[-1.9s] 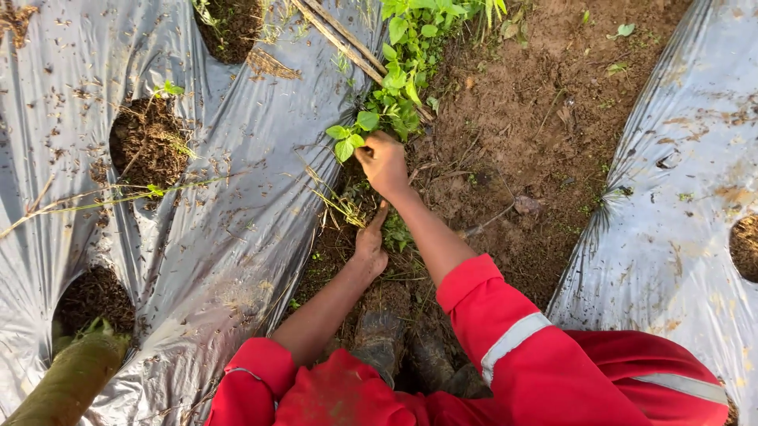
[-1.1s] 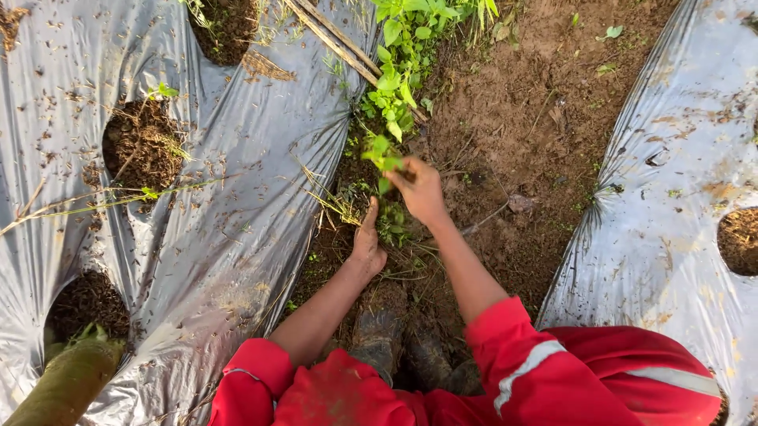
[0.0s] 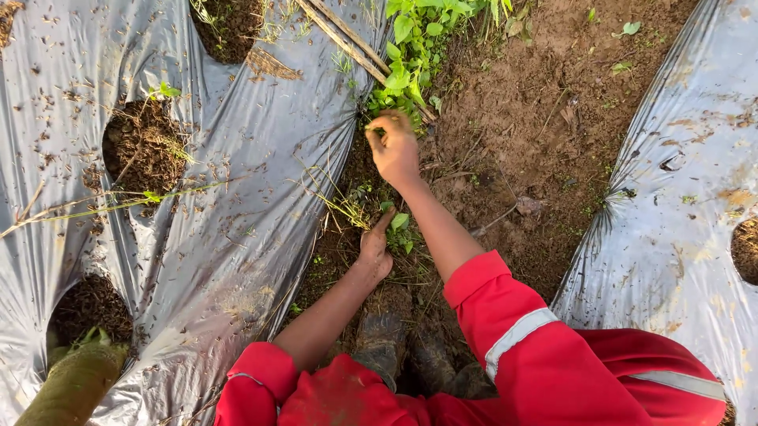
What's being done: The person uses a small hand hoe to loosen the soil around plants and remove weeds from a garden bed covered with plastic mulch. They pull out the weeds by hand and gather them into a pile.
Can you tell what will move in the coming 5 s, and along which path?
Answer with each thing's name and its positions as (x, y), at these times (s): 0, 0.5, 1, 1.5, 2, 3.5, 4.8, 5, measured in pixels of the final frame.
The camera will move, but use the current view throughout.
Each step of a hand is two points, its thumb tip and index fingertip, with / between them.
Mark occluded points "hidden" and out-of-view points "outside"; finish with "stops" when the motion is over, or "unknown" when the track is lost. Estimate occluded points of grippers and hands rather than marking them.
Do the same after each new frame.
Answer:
small hand hoe with wooden handle: (483, 228) (483, 228) (489, 228) (486, 210) (521, 197) (525, 133) (534, 138) (533, 140)
bunch of pulled weeds and grass: (370, 219) (376, 213) (409, 192) (513, 144) (432, 119) (465, 78) (493, 75) (501, 92)
left hand: (398, 212)/(387, 219) (384, 194)/(391, 206) (435, 163)/(434, 197) (574, 155)/(524, 141) (466, 125)/(452, 128) (467, 97)/(442, 83) (493, 94)/(470, 97) (488, 112)/(473, 119)
right hand: (369, 129)/(370, 126) (407, 204)/(404, 185) (508, 202)/(505, 199) (492, 207)/(493, 214) (514, 190)/(500, 209) (507, 128)/(508, 155) (524, 136)/(516, 154) (541, 157)/(525, 161)

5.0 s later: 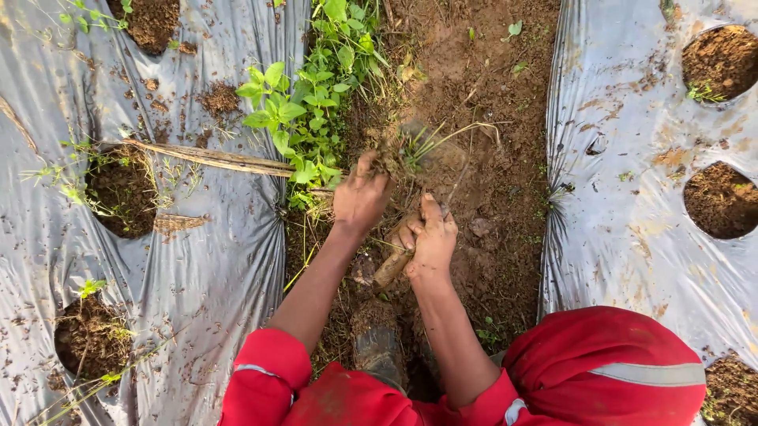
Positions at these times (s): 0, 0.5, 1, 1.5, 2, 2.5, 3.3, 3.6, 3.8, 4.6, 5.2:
small hand hoe with wooden handle: (426, 201) (420, 194) (419, 178) (429, 191) (421, 161) (402, 173) (443, 169) stops
bunch of pulled weeds and grass: (394, 155) (406, 148) (401, 201) (382, 149) (363, 169) (365, 174) (356, 251) (353, 243) (349, 217) (338, 122) (297, 144)
long dry tan stalk: (220, 160) (220, 160) (220, 160) (220, 160) (220, 160) (220, 160) (220, 160) (237, 163) (251, 167) (362, 115) (301, 140)
left hand: (390, 177)/(380, 186) (409, 166)/(394, 158) (401, 205)/(408, 198) (369, 165)/(371, 159) (348, 147)/(356, 157) (352, 155)/(363, 151) (373, 247)/(344, 259) (373, 248)/(343, 233) (372, 222)/(362, 207) (384, 141)/(346, 106) (327, 140)/(315, 126)
right hand: (446, 207)/(429, 220) (417, 198)/(419, 214) (444, 204)/(430, 211) (453, 211)/(427, 211) (442, 176)/(445, 197) (415, 185)/(420, 201) (406, 167)/(417, 153) (334, 196)/(344, 194) (362, 183)/(359, 177) (377, 124)/(363, 117) (324, 199)/(347, 115)

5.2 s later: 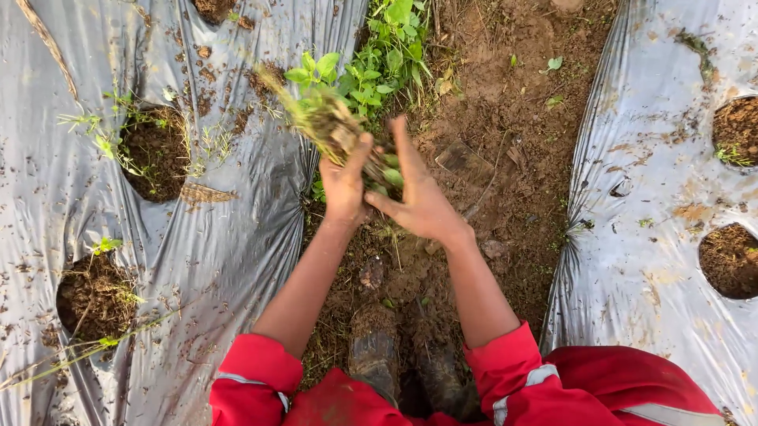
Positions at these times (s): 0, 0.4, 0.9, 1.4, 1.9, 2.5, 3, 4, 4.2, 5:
bunch of pulled weeds and grass: (341, 136) (323, 138) (361, 203) (307, 235) (343, 219) (346, 230) (345, 236) (352, 235) (354, 237) (273, 69)
long dry tan stalk: (346, 133) (372, 183) (386, 206) hidden hidden hidden hidden hidden hidden hidden
left hand: (372, 137)/(358, 121) (352, 136)/(311, 109) (385, 223)/(364, 198) (341, 235)/(323, 222) (364, 209)/(357, 235) (362, 224)/(348, 232) (364, 236)/(358, 253) (371, 226)/(357, 244) (374, 235)/(354, 252) (276, 35)/(304, 38)
right hand: (359, 195)/(396, 116) (391, 203)/(388, 189) (386, 176)/(381, 198) (320, 190)/(343, 202) (368, 225)/(371, 232) (329, 190)/(319, 184) (336, 198)/(325, 191) (368, 215)/(375, 208) (377, 220)/(385, 227) (384, 116)/(386, 103)

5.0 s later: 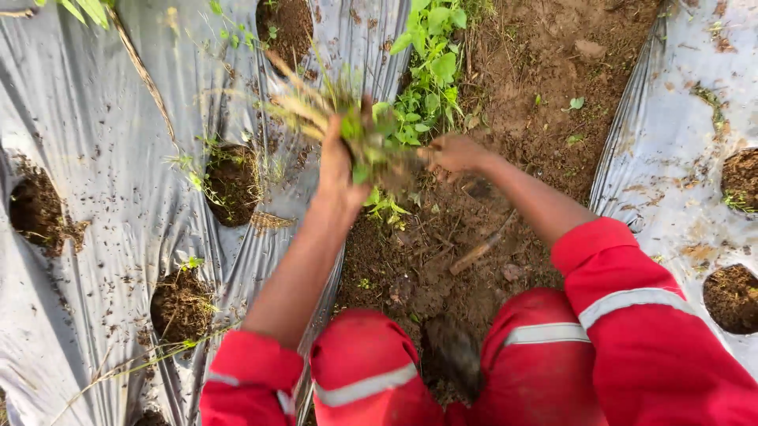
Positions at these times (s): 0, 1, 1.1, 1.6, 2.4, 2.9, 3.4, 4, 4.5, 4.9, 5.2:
bunch of pulled weeds and grass: (346, 128) (404, 233) (402, 228) (407, 241) (392, 236) (381, 234) (385, 235) (388, 240) stops
left hand: (354, 104)/(371, 102) (405, 212)/(415, 230) (410, 209)/(417, 230) (419, 221)/(427, 228) (399, 219)/(403, 235) (367, 233)/(375, 234) (395, 221)/(381, 248) (394, 225)/(399, 244) (407, 231)/(416, 252) (392, 231)/(394, 245) (395, 223)/(410, 237)
right hand: (428, 160)/(428, 146) (416, 191)/(414, 197) (419, 191)/(418, 197) (410, 224)/(410, 227) (409, 211)/(415, 223) (399, 204)/(398, 211) (383, 169)/(385, 196) (399, 191)/(403, 197) (414, 245)/(430, 246) (375, 194)/(384, 201) (411, 238)/(411, 238)

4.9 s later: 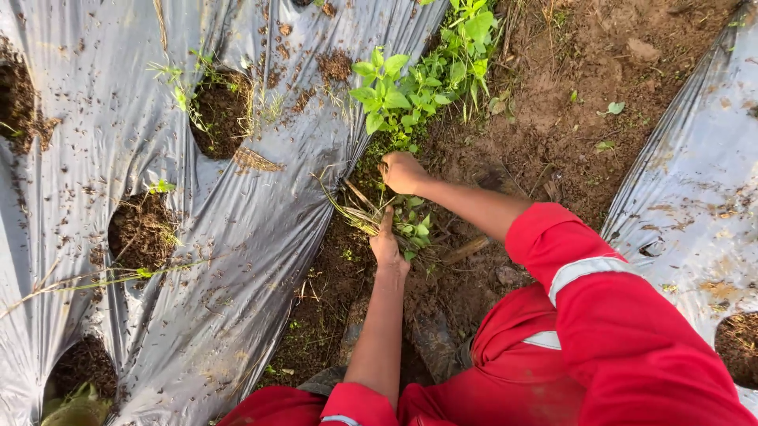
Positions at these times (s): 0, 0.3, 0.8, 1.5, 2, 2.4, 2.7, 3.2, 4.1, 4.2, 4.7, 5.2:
bunch of pulled weeds and grass: (381, 221) (383, 222) (381, 222) (380, 219) (381, 219) (381, 220) (382, 221) (384, 222) (384, 211) (389, 206) (393, 221) (395, 220)
left hand: (387, 208)/(388, 226) (392, 201)/(406, 220) (389, 210)/(398, 216) (388, 199)/(399, 213) (388, 205)/(396, 217) (381, 212)/(394, 222) (391, 207)/(398, 219) (394, 211)/(396, 228) (385, 194)/(393, 197) (395, 188)/(390, 205) (396, 210)/(391, 223) (396, 215)/(394, 218)
right hand: (377, 167)/(386, 177) (406, 220)/(407, 221) (374, 164)/(373, 146) (401, 199)/(393, 204) (368, 163)/(371, 159) (392, 192)/(386, 192) (367, 175)/(367, 172) (380, 187)/(375, 179) (410, 195)/(398, 201) (415, 164)/(410, 168) (400, 161)/(413, 158) (404, 156)/(410, 156)

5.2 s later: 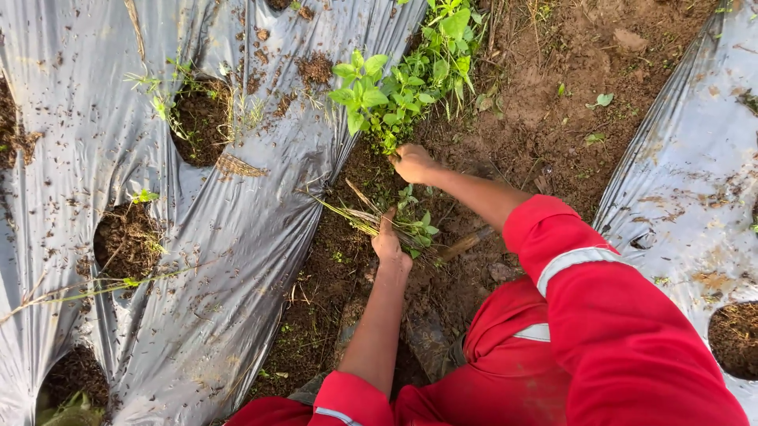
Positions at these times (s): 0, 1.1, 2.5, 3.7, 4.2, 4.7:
bunch of pulled weeds and grass: (384, 224) (379, 224) (416, 213) (420, 180) (402, 197) (395, 190)
left hand: (385, 219)/(384, 221) (385, 210)/(394, 221) (425, 187)/(432, 200) (433, 147)/(441, 168) (414, 176)/(414, 200) (415, 175)/(411, 183)
right hand: (391, 158)/(398, 158) (392, 158)/(394, 152) (417, 149)/(401, 137) (400, 131)/(394, 130) (397, 142)/(408, 134) (414, 147)/(409, 156)

